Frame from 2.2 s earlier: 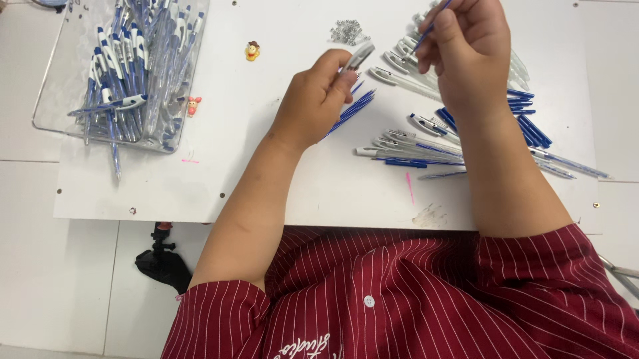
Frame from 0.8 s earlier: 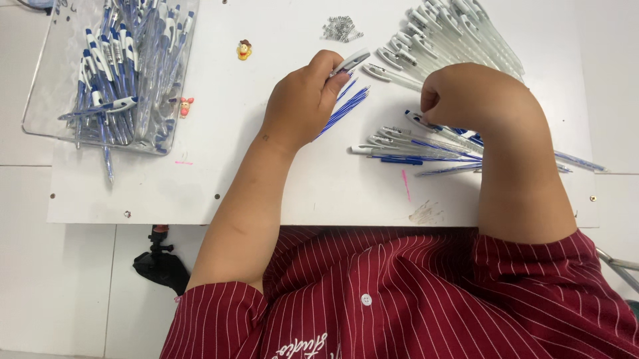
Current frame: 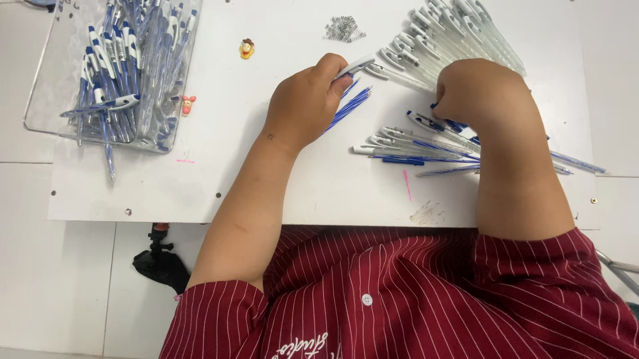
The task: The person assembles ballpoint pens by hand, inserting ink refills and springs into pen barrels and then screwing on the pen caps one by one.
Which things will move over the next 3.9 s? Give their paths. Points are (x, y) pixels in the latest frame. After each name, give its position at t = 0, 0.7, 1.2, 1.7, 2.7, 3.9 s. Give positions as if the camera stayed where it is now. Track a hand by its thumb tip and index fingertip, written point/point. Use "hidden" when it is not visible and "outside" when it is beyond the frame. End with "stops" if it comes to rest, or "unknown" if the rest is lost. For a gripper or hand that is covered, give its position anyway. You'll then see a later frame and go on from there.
clear pen barrel with white clip: (343, 73) (350, 73) (348, 76) (351, 80) (355, 84) (116, 47)
dark blue pen cap plunger: (439, 109) (405, 38) (391, 52) (390, 56) hidden hidden
left hand: (344, 79)/(334, 81) (350, 80)/(347, 80) (350, 82)/(343, 86) (353, 89)/(343, 102) (356, 93)/(337, 105) (103, 54)/(110, 63)
right hand: (447, 115)/(456, 122) (427, 19)/(436, 19) (400, 36)/(409, 46) (393, 43)/(399, 63) (394, 39)/(400, 85) (504, 11)/(505, 29)

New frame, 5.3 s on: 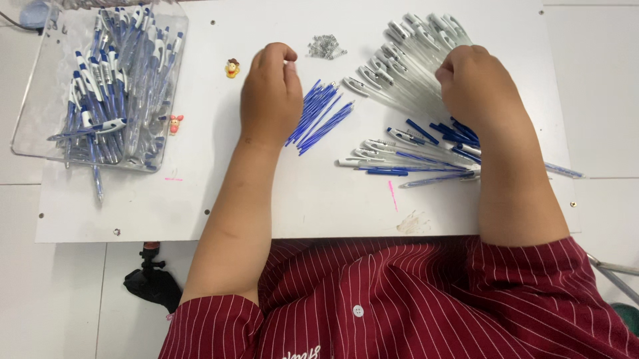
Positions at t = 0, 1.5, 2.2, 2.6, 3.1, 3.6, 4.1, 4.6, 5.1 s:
clear pen barrel with white clip: hidden (322, 68) (308, 55) (310, 54) (315, 57) (324, 66) (327, 69) stops
thin blue ink refill: hidden hidden hidden (319, 130) (370, 30) (389, 17) (387, 22) hidden hidden
dark blue pen cap plunger: (420, 131) (420, 131) (420, 131) (420, 131) (420, 131) (420, 131) (420, 131) (420, 133) (413, 113)
left hand: (286, 65)/(292, 59) (319, 78)/(326, 63) (306, 68)/(311, 62) (305, 69)/(307, 66) (310, 72)/(317, 66) (320, 76)/(325, 72) (323, 79)/(326, 75) (318, 79)/(317, 74) (322, 83)/(316, 90)
right hand: (448, 71)/(448, 86) (373, 35)/(367, 37) (337, 106)/(334, 105) (337, 122)/(335, 120) (373, 42)/(360, 35) (398, 12)/(405, 4) (370, 42)/(368, 30) (411, 121)/(420, 128) (403, 103)/(400, 107)

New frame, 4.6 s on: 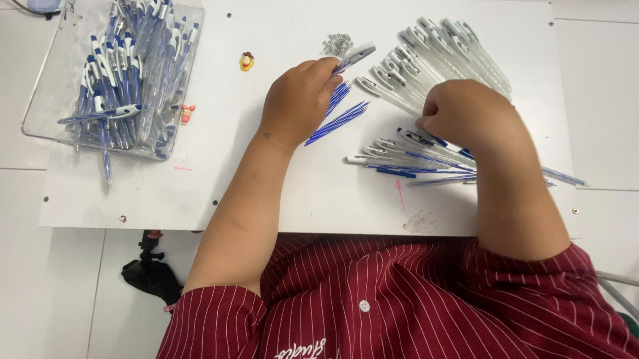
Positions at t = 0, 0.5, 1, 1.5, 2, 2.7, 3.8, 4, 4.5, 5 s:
clear pen barrel with white clip: (341, 66) (343, 70) (347, 76) (350, 77) (352, 82) (351, 83) (171, 25) (106, 38) hidden hidden
dark blue pen cap plunger: (432, 136) (428, 115) (417, 56) (410, 53) (395, 69) (393, 70) hidden hidden hidden hidden
left hand: (335, 77)/(334, 72) (338, 81)/(332, 87) (344, 85)/(347, 82) (344, 86)/(350, 85) (345, 92)/(356, 83) (343, 91)/(343, 90) (175, 15)/outside (108, 50)/(101, 38) (242, 39)/(238, 24) (358, 72)/(363, 67)
right hand: (424, 123)/(432, 131) (418, 105)/(414, 109) (434, 49)/(441, 40) (429, 49)/(434, 40) (397, 71)/(400, 61) (398, 71)/(396, 72) (491, 21)/(487, 21) (505, 30)/(503, 27) (433, 92)/(440, 93) (358, 96)/(359, 97)

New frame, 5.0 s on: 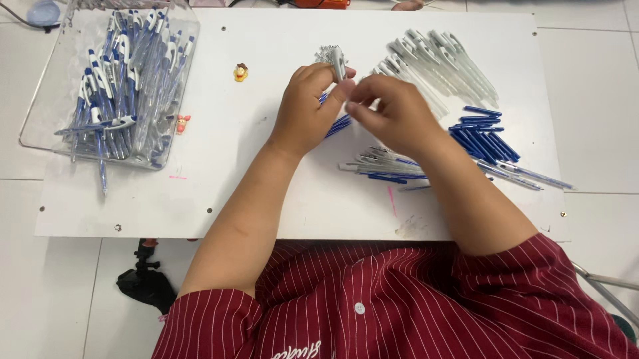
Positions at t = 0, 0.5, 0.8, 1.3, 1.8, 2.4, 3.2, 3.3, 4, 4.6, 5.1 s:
clear pen barrel with white clip: (339, 72) (301, 54) (305, 59) (329, 80) (340, 89) (324, 75) (329, 77) (332, 78) (342, 88) (335, 84) (343, 93)
small metal spring: hidden hidden hidden (367, 65) (359, 79) hidden hidden hidden hidden hidden hidden
thin blue ink refill: hidden hidden hidden hidden hidden (322, 134) (412, 39) (424, 36) (387, 64) hidden hidden
left hand: (349, 83)/(354, 79) (299, 57)/(298, 77) (303, 63)/(297, 83) (329, 80)/(335, 71) (340, 92)/(347, 96) (326, 82)/(327, 67) (330, 79)/(335, 77) (331, 81)/(338, 76) (342, 90)/(343, 93) (337, 88)/(333, 85) (343, 96)/(338, 92)
right hand: (350, 105)/(351, 107) (346, 60)/(351, 49) (360, 63)/(357, 66) (380, 68)/(375, 63) (367, 82)/(362, 80) (343, 124)/(341, 125) (399, 52)/(405, 49) (404, 46)/(420, 40) (363, 80)/(367, 80) (412, 133)/(431, 137) (437, 135)/(436, 128)

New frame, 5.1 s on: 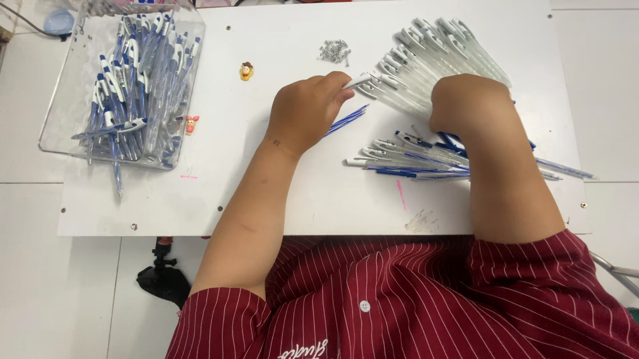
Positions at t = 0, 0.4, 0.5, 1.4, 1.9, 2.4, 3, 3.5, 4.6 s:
clear pen barrel with white clip: (347, 86) (341, 81) (345, 81) (349, 86) (348, 96) (351, 88) (352, 90) (321, 63) hidden
dark blue pen cap plunger: hidden (418, 110) (403, 83) (388, 64) (377, 80) (381, 67) (383, 71) hidden hidden
left hand: (348, 89)/(343, 86) (344, 84)/(336, 93) (347, 82)/(343, 92) (351, 88)/(340, 107) (349, 104)/(360, 104) (350, 101)/(356, 101) (346, 105)/(356, 107) (318, 74)/(323, 59) (242, 51)/(241, 33)
right hand: (448, 125)/(447, 118) (427, 92)/(420, 98) (415, 63)/(414, 65) (400, 58)/(397, 54) (380, 74)/(380, 77) (392, 64)/(389, 73) (387, 67)/(389, 79) (405, 38)/(401, 52) (418, 95)/(420, 95)

